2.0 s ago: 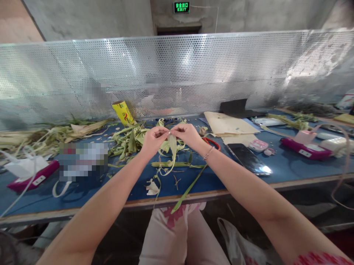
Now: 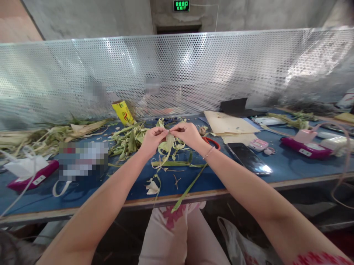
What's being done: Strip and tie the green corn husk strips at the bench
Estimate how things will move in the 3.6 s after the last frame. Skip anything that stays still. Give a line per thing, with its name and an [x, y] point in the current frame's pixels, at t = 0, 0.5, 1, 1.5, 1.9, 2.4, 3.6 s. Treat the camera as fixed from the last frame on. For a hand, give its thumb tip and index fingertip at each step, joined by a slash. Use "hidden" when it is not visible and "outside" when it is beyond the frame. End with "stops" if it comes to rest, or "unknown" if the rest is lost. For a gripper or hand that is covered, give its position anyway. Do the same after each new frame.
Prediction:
pale green corn husk strip: [169, 142] [167, 141] [170, 142] [167, 142] [169, 142] [173, 143] [154, 125]
left hand: [170, 131]/[167, 133] [169, 130]/[168, 132] [170, 132]/[166, 133] [170, 133]/[166, 132] [169, 133]/[167, 133] [174, 139]/[171, 137] [155, 128]/[151, 129]
right hand: [171, 132]/[169, 133] [169, 131]/[169, 133] [172, 133]/[170, 134] [171, 132]/[169, 132] [172, 132]/[170, 134] [173, 135]/[171, 135] [202, 137]/[201, 134]

